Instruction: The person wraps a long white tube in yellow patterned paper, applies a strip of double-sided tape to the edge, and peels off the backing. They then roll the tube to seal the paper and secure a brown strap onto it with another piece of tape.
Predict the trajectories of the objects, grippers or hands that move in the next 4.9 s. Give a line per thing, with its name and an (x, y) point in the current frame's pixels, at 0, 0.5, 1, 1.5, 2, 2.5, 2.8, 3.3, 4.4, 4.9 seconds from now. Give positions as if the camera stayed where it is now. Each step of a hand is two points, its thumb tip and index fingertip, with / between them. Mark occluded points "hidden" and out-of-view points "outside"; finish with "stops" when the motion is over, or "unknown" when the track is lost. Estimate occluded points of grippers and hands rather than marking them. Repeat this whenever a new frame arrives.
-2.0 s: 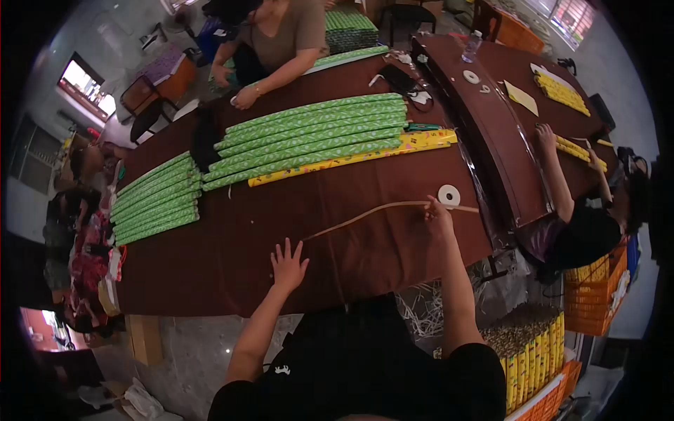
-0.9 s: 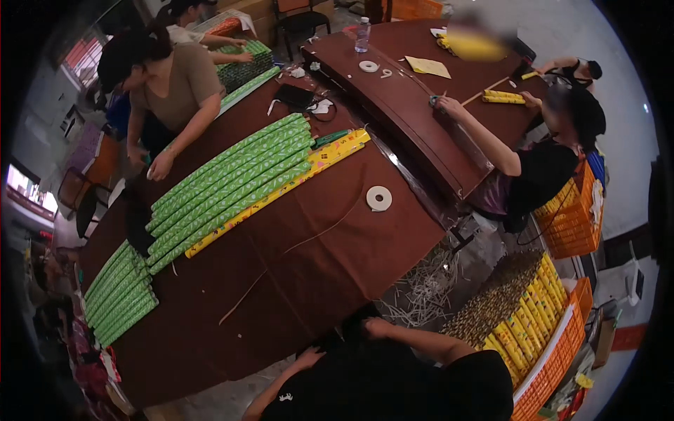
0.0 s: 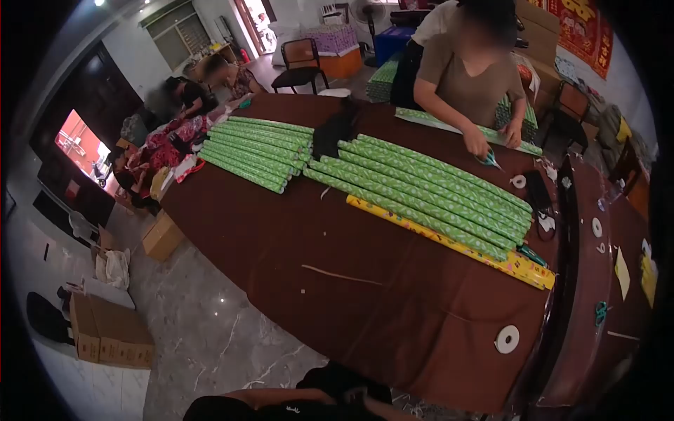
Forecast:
left hand: (336, 385)/(324, 386) (324, 362)/(313, 364) (347, 365)/(339, 365) (331, 417)/(349, 419) outside outside outside (365, 388)/(364, 390) (387, 311)/(389, 318) (384, 304)/(387, 312)
right hand: (354, 396)/(357, 395) (340, 343)/(342, 342) (359, 322)/(360, 320) (351, 358)/(352, 355) (350, 384)/(354, 380) (318, 385)/(323, 374) (304, 386)/(307, 374) (350, 379)/(354, 369) (407, 318)/(406, 313) (417, 301)/(415, 298)

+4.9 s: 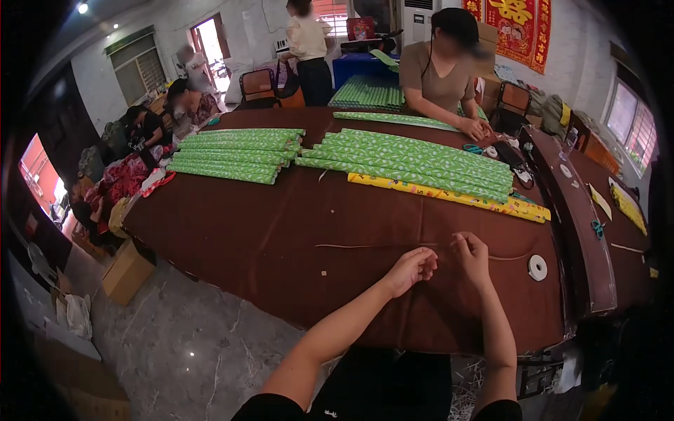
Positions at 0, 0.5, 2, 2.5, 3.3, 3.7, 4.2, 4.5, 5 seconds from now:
left hand: (428, 251)/(433, 259) (423, 245)/(429, 252) (424, 255)/(432, 261) (418, 251)/(427, 255) (418, 253)/(427, 256) (418, 253)/(428, 256) (419, 263)/(429, 265) (422, 257)/(432, 261) (439, 279)/(446, 280)
right hand: (459, 236)/(454, 238) (461, 246)/(458, 247) (427, 394)/(433, 384) (426, 395)/(430, 389) (405, 407)/(408, 407) (406, 408)/(408, 409) (390, 409)/(393, 410) (403, 410)/(405, 407) (409, 388)/(415, 381)

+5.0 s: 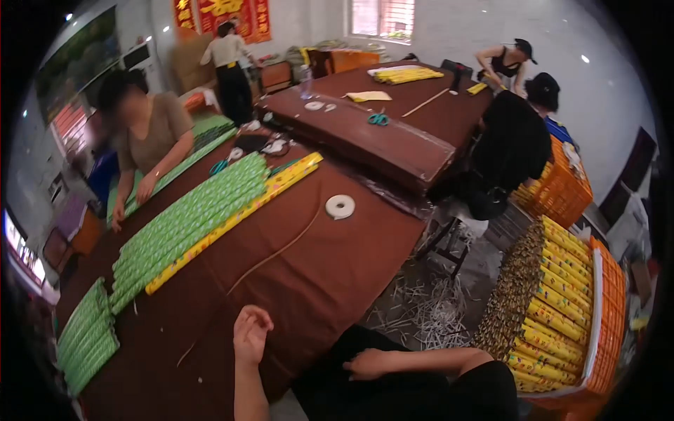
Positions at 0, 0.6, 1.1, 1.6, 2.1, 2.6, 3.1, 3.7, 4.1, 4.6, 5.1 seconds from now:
yellow patterned paper tube: (230, 224) (230, 224) (230, 224) (230, 224) (230, 224) (230, 224) (230, 223) (232, 225) (234, 237) (244, 242) (242, 263)
left hand: (250, 317)/(257, 311) (281, 291)/(281, 276) (343, 281)/(345, 253) (321, 357)/(321, 324) (320, 355)/(324, 325) (316, 358)/(332, 332) (320, 357)/(331, 335) (325, 355)/(334, 330) (329, 357)/(330, 329) (224, 302)/(216, 280) (222, 312)/(212, 298)
right hand: (351, 380)/(350, 369) (363, 373)/(360, 364) (333, 303)/(326, 285) (316, 318)/(300, 305) (255, 223)/(253, 217) (251, 213)/(246, 208) (220, 243)/(211, 237) (215, 236)/(214, 233) (218, 253)/(215, 249) (231, 274)/(222, 268) (237, 292)/(225, 286)

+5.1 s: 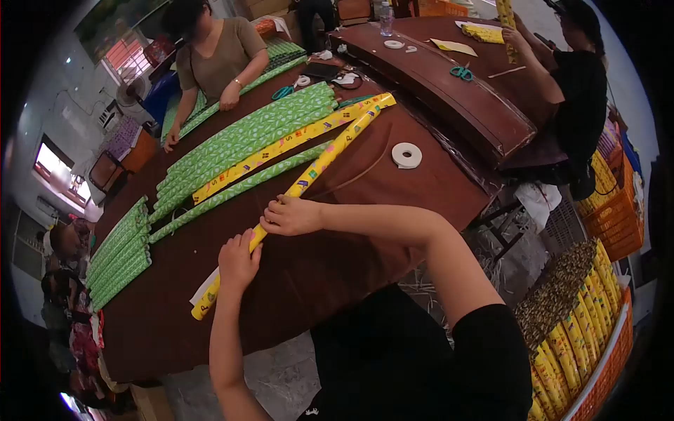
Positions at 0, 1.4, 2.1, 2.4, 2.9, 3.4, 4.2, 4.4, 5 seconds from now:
yellow patterned paper tube: (290, 196) (331, 274) (321, 260) (321, 262) (311, 273) (323, 261) (334, 270) stops
green patterned paper tube: (234, 191) (234, 191) (235, 197) (244, 196) (236, 197) (244, 156) (243, 151) stops
left hand: (257, 245)/(250, 229) (284, 301)/(281, 288) (279, 300)/(272, 287) (280, 299)/(271, 286) (280, 300)/(272, 286) (277, 298)/(271, 277) (275, 311)/(271, 293) (280, 313)/(276, 295) (287, 305)/(284, 294)
right hand: (277, 226)/(265, 219) (366, 260)/(360, 253) (274, 196)/(276, 188) (268, 187)/(264, 180) (270, 186)/(256, 171) (273, 128)/(265, 116) (362, 268)/(357, 248) (369, 267)/(371, 250) (372, 265)/(374, 250)

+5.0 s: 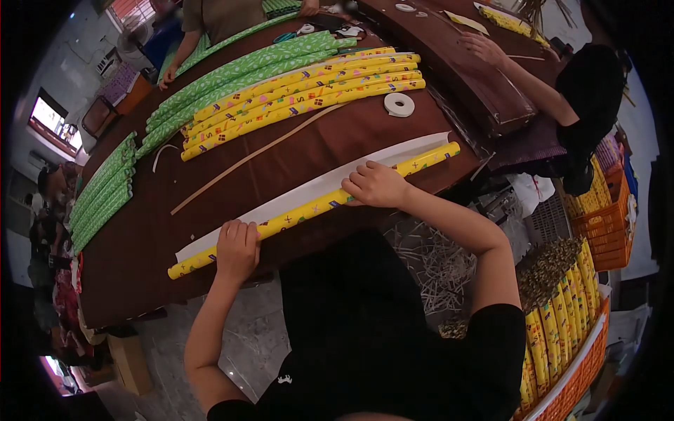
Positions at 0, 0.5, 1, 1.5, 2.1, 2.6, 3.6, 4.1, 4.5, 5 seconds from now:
left hand: (256, 235)/(254, 221) (264, 238)/(261, 221) (272, 234)/(264, 218) (279, 244)/(275, 221) (277, 239)/(268, 225) (265, 237)/(262, 222) (271, 241)/(267, 219) (275, 237)/(271, 219) (276, 236)/(272, 216) (282, 233)/(271, 210)
right hand: (349, 203)/(352, 186) (355, 202)/(349, 182) (358, 199)/(351, 180) (357, 202)/(348, 184) (362, 201)/(348, 186) (364, 190)/(353, 179) (356, 206)/(351, 188) (349, 202)/(339, 188) (347, 203)/(339, 189) (344, 200)/(334, 185)

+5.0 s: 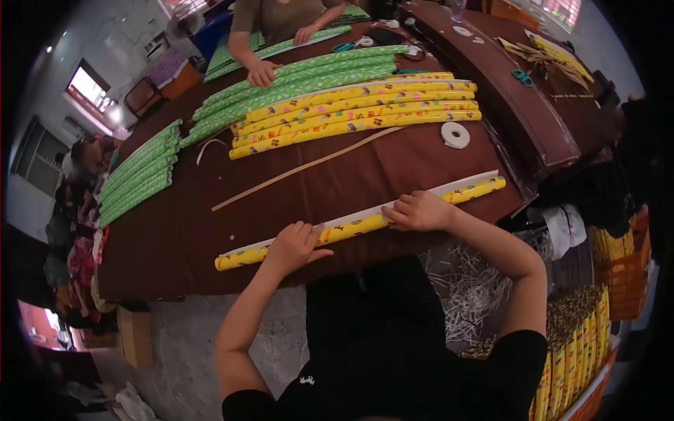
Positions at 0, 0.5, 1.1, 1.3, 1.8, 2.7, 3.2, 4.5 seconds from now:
long brown paper strip: (307, 165) (307, 165) (300, 141) (306, 164) (264, 153) (269, 71) (340, 100) (351, 139)
right hand: (393, 226)/(387, 210) (371, 189)/(369, 179) (342, 151)/(339, 146) (312, 168)/(310, 164) (246, 155)/(249, 158) (262, 72)/(261, 72) (390, 65)/(392, 64) (394, 108)/(398, 81)

